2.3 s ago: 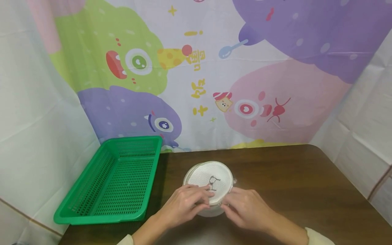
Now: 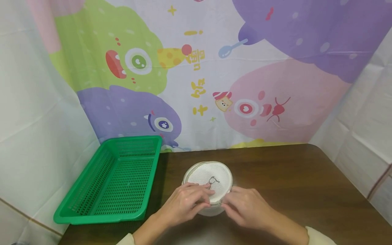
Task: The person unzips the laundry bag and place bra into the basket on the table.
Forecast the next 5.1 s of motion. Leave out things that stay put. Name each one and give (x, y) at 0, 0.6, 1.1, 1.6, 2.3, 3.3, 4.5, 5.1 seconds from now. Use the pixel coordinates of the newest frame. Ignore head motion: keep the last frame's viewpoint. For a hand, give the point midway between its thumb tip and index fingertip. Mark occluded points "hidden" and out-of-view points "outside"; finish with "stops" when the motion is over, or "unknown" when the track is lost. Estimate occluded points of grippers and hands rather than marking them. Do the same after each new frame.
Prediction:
white round mesh laundry bag: (208, 188) (209, 188) (209, 188) (208, 187) (209, 188) (220, 185) stops
left hand: (206, 201) (206, 195) (194, 176) (186, 172) (190, 176) (198, 179) (202, 191) (196, 180)
right hand: (220, 201) (221, 205) (224, 195) (220, 187) (219, 189) (232, 181) (233, 173) (225, 177)

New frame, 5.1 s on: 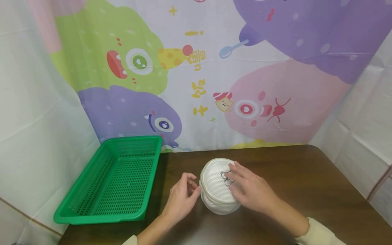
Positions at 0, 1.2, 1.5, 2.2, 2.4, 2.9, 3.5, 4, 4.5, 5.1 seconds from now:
left hand: (196, 180) (202, 182) (203, 185) (204, 196) (206, 199) (204, 194) (199, 176) (203, 179) (203, 181) (203, 184)
right hand: (225, 177) (219, 194) (219, 195) (223, 198) (226, 198) (229, 193) (225, 191) (225, 195) (228, 198) (229, 192)

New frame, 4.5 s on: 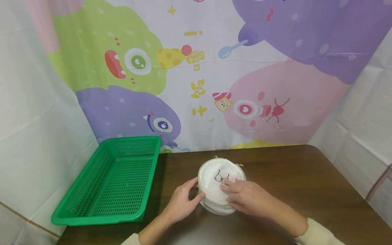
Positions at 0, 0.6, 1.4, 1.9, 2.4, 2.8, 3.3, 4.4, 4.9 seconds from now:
left hand: (202, 182) (202, 184) (202, 183) (205, 185) (205, 185) (204, 185) (205, 186) (207, 175) (206, 178)
right hand: (227, 199) (228, 193) (229, 161) (235, 142) (242, 140) (241, 148) (240, 158) (231, 170) (232, 174)

